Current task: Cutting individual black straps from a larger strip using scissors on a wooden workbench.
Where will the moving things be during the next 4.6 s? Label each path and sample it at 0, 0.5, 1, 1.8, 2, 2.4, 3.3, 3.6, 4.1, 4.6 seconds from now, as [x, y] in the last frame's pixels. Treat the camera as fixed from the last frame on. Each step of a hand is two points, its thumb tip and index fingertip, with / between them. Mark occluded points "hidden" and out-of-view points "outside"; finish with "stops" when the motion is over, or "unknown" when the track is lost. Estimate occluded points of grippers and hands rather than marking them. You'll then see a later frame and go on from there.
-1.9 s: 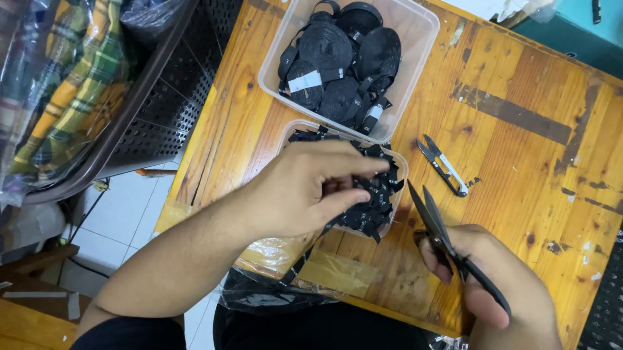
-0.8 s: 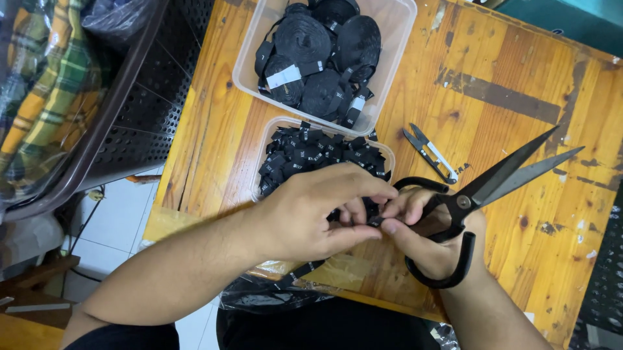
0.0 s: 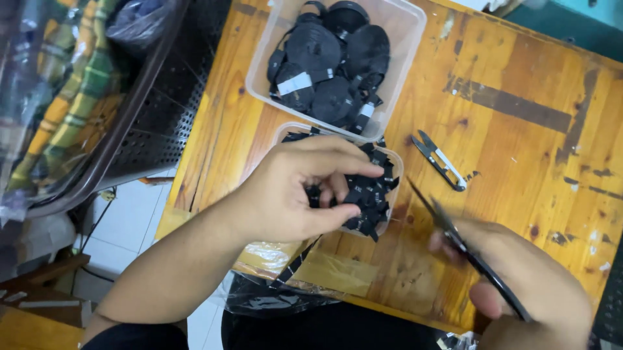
large black scissors: [459, 243] [430, 251] [433, 249] [423, 250] [421, 250] [421, 250] [423, 247] [424, 246] [436, 244] [466, 207]
long black label strip: [352, 199] [361, 212] [359, 214] [349, 215] [352, 213] [353, 213] [354, 213] [353, 213] [293, 253] [386, 218]
left hand: [359, 209]/[379, 175] [358, 232]/[383, 197] [357, 238]/[382, 201] [349, 231]/[379, 200] [349, 231]/[381, 195] [350, 235]/[380, 193] [351, 235]/[379, 193] [351, 235]/[379, 193] [344, 214]/[367, 168] [384, 237]/[406, 193]
right hand: [511, 295]/[433, 252] [478, 310]/[435, 275] [452, 274]/[424, 272] [471, 291]/[423, 274] [465, 291]/[425, 272] [427, 262]/[420, 273] [436, 272]/[422, 272] [440, 279]/[425, 269] [469, 307]/[430, 260] [394, 223]/[411, 224]

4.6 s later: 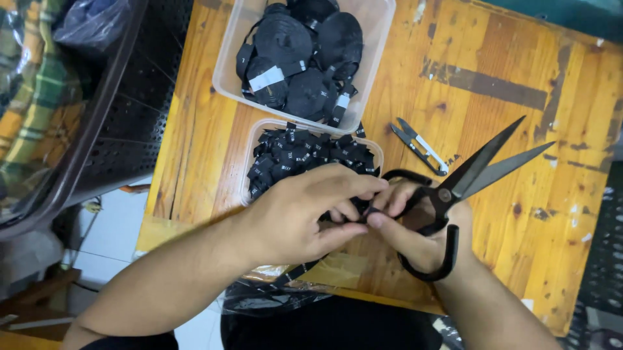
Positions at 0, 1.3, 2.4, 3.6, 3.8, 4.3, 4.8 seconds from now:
large black scissors: [445, 195] [411, 243] [402, 243] [444, 200] [434, 204] [454, 184] [431, 242]
long black label strip: [366, 213] [355, 210] [346, 220] [367, 214] [367, 214] [365, 226] [344, 206]
left hand: [364, 232]/[382, 186] [354, 224]/[373, 198] [347, 239]/[367, 205] [364, 220]/[383, 191] [367, 222]/[384, 191] [360, 247]/[384, 225] [342, 227]/[368, 189]
right hand: [376, 217]/[392, 217] [435, 316]/[418, 267] [404, 308]/[420, 266] [378, 230]/[392, 223] [365, 225]/[383, 220] [381, 210]/[397, 206] [453, 317]/[434, 259]

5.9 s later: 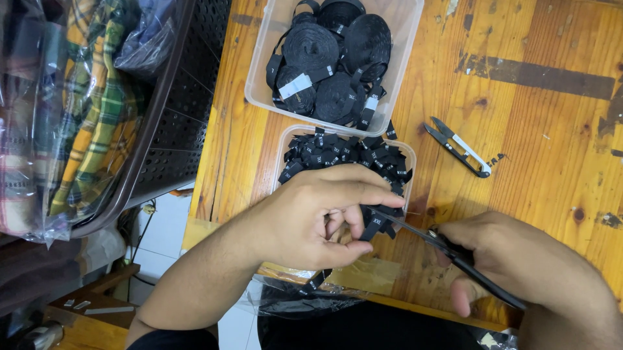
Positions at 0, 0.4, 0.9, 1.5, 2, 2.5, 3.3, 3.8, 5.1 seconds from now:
large black scissors: [443, 245] [449, 239] [455, 229] [462, 225] [452, 245] [442, 241] [439, 242] [438, 241] [500, 195]
long black label strip: [375, 221] [319, 260] [320, 257] [317, 251] [368, 213] [368, 214] [365, 219] [364, 219] [369, 210]
left hand: [369, 250]/[399, 207] [352, 214]/[382, 175] [352, 202]/[379, 173] [366, 199]/[363, 179] [370, 228]/[384, 193] [373, 236]/[387, 197] [371, 240]/[385, 201] [369, 237]/[387, 200] [387, 230]/[395, 187]
right hand: [435, 309]/[463, 270] [454, 331]/[466, 257] [455, 307]/[471, 255] [456, 302]/[461, 243] [496, 318]/[479, 265] [473, 325]/[455, 261] [439, 311]/[460, 265] [434, 293]/[458, 268] [424, 227]/[438, 215]

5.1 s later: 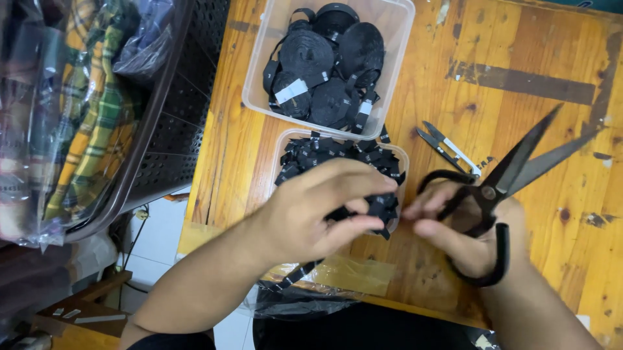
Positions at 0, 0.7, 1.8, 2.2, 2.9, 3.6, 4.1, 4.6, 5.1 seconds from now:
large black scissors: [488, 194] [530, 177] [449, 246] [442, 248] [437, 245] [452, 231] [476, 198] [480, 195] [483, 190]
long black label strip: [364, 210] [404, 219] [369, 208] [369, 217] [367, 222] [313, 257] [325, 264] [390, 219] [387, 228]
left hand: [382, 229]/[389, 187] [393, 255]/[404, 226] [365, 215]/[388, 194] [367, 230]/[389, 202] [365, 235]/[390, 207] [336, 196]/[373, 156] [367, 209]/[391, 176] [388, 235]/[416, 196] [379, 248]/[407, 224]
right hand: [417, 227]/[430, 215] [433, 197]/[456, 190] [473, 325]/[470, 263] [466, 287]/[466, 272] [432, 306]/[456, 267] [469, 301]/[453, 249] [420, 233]/[424, 212] [402, 215]/[416, 208] [417, 214]/[418, 201]

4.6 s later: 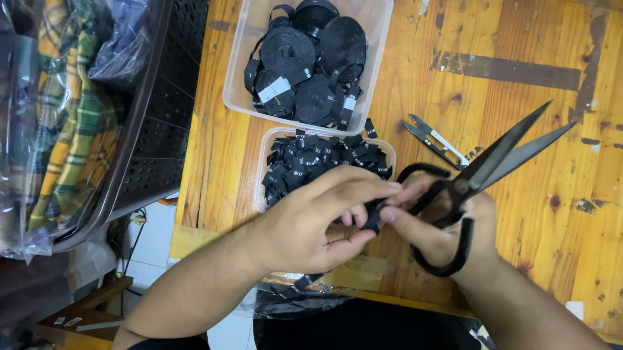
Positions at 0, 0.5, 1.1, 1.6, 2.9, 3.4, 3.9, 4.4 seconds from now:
large black scissors: [461, 188] [466, 182] [438, 244] [427, 243] [439, 227] [441, 210] [485, 189] [448, 219]
long black label strip: [373, 216] [369, 225] [351, 213] [348, 220] [293, 260] [372, 215] [380, 232] [338, 204]
left hand: [370, 232]/[394, 192] [363, 246]/[388, 221] [349, 225]/[369, 198] [350, 234]/[370, 207] [324, 200]/[355, 139] [375, 235]/[397, 185] [374, 257]/[396, 230] [341, 207]/[358, 176]
right hand: [386, 211]/[399, 203] [401, 209]/[402, 196] [490, 312]/[468, 262] [429, 321]/[454, 256] [469, 299]/[452, 244] [378, 233]/[390, 221] [401, 209]/[419, 199] [469, 246]/[423, 222]

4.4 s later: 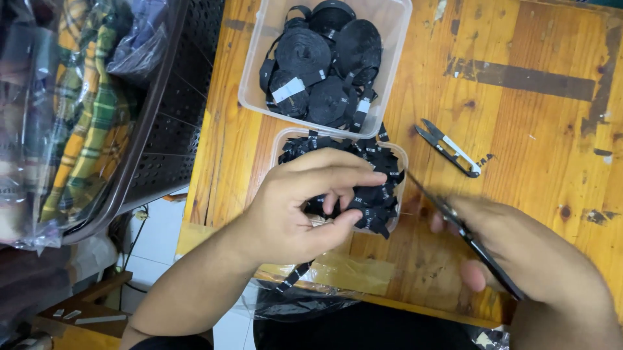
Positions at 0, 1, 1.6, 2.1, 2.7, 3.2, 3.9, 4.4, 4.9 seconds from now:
large black scissors: [459, 226] [435, 245] [450, 236] [483, 190] [511, 191] [494, 195] [443, 247] [439, 247] [439, 237]
long black label strip: [356, 207] [363, 219] [298, 266] [307, 269] [398, 220] [386, 226] [368, 218] [366, 222] [363, 212]
left hand: [359, 210]/[379, 179] [365, 233]/[386, 196] [351, 204]/[378, 174] [369, 211]/[387, 177] [393, 240]/[405, 204] [385, 240]/[407, 217] [371, 229]/[388, 204] [370, 231]/[387, 206] [364, 222]/[385, 196]
right hand: [480, 254]/[434, 228] [429, 300]/[461, 262] [444, 310]/[471, 254] [434, 229]/[436, 208] [417, 212]/[439, 215] [434, 225]/[439, 213] [483, 317]/[476, 263] [446, 319]/[464, 262] [441, 314]/[462, 263]

